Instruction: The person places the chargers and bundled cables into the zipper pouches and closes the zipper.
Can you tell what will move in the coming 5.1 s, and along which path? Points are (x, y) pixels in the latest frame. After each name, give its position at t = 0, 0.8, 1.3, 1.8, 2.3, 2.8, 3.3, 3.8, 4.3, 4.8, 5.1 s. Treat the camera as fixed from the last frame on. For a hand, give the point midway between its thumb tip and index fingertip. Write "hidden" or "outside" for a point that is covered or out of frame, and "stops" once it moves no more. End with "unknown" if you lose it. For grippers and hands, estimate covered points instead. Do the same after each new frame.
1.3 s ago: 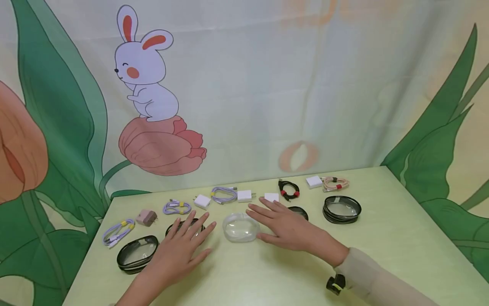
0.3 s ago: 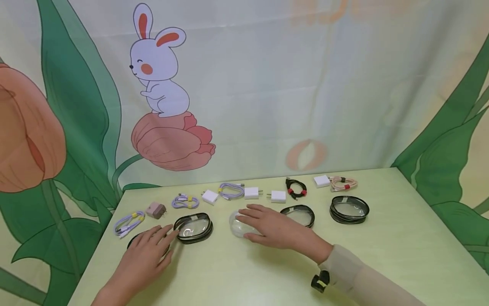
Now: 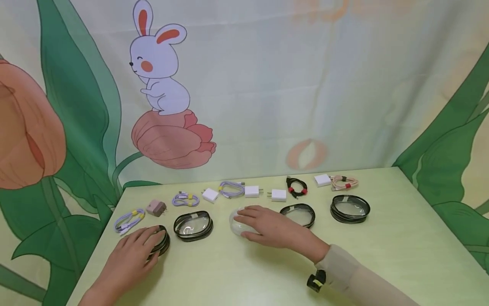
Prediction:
black-rimmed clear zipper pouch: (153, 242) (150, 243) (149, 244) (148, 244) (148, 244) (149, 247) (149, 248) (147, 249) (145, 249) (142, 250) (140, 251)
left hand: (167, 233) (154, 236) (154, 238) (156, 232) (157, 236) (166, 234) (167, 238) (164, 236) (159, 234) (154, 232) (150, 232)
right hand: (234, 218) (223, 222) (211, 221) (204, 221) (200, 223) (194, 223) (186, 224) (178, 223) (171, 222) (165, 214) (161, 210)

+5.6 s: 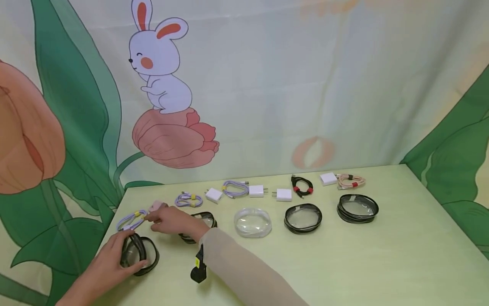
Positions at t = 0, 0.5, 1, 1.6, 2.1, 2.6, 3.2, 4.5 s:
purple cable with yellow tie: (132, 219) (132, 219) (133, 220) (140, 223) (140, 227) (140, 227) (143, 223) (158, 223)
right hand: (154, 214) (146, 211) (147, 219) (153, 214) (149, 219) (149, 220) (153, 215) (167, 214)

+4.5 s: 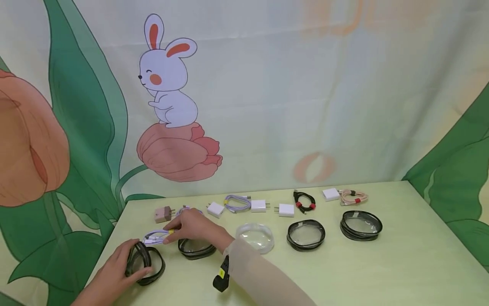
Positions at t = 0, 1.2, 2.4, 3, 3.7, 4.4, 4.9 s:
purple cable with yellow tie: (159, 236) (158, 248) (155, 251) (158, 260) (155, 258) (159, 259) (161, 259)
right hand: (167, 227) (166, 238) (169, 246) (166, 251) (167, 253) (165, 242) (165, 211)

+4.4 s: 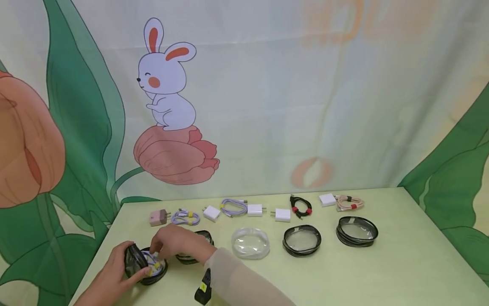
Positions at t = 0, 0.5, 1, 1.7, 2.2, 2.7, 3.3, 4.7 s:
pink charger: (158, 218) (156, 217) (156, 219) (157, 226) (158, 226) (157, 217) (160, 218) (160, 245)
right hand: (160, 245) (161, 214) (166, 221) (161, 218) (162, 216) (163, 209) (166, 210) (165, 235)

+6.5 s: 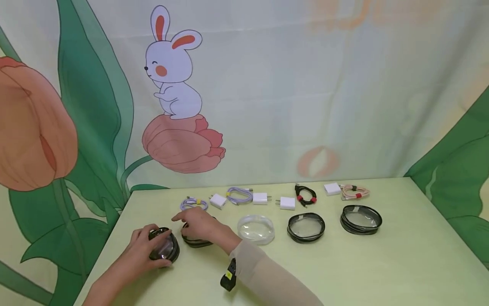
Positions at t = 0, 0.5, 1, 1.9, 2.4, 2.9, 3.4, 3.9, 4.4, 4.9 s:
black-rimmed clear zipper pouch: (161, 246) (161, 247) (157, 253) (149, 259) (143, 261) (147, 260) (153, 254) (161, 247) (158, 249) (157, 250)
purple cable with yellow tie: hidden (163, 247) (158, 257) (153, 259) (148, 260) (149, 267) hidden hidden hidden hidden
pink charger: hidden (164, 241) (158, 251) hidden hidden hidden hidden hidden hidden hidden
black-rimmed clear zipper pouch: (199, 233) (199, 233) (199, 233) (199, 233) (199, 233) (205, 222) (208, 221) (213, 218) stops
left hand: (175, 238) (161, 244) (152, 252) (148, 258) (144, 259) (154, 256) (161, 248) (168, 241) (166, 245) (166, 245)
right hand: (180, 217) (182, 217) (175, 234) (171, 237) (164, 237) (167, 239) (174, 240) (180, 236) (176, 236) (181, 239)

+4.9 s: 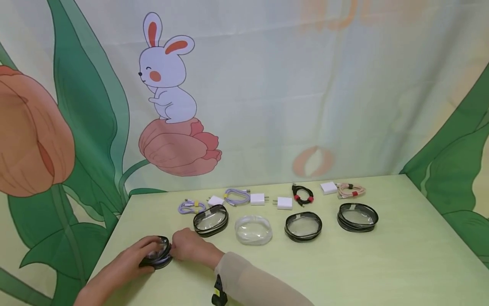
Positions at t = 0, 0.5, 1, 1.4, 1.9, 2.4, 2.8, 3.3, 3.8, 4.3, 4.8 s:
left hand: (164, 247) (164, 246) (164, 245) (165, 243) (165, 239) (166, 235) (168, 232) (171, 225) (173, 226) (174, 227) (174, 231)
right hand: (179, 242) (178, 239) (177, 247) (178, 239) (174, 238) (175, 235) (178, 231) (179, 235) (177, 234) (182, 234) (180, 239)

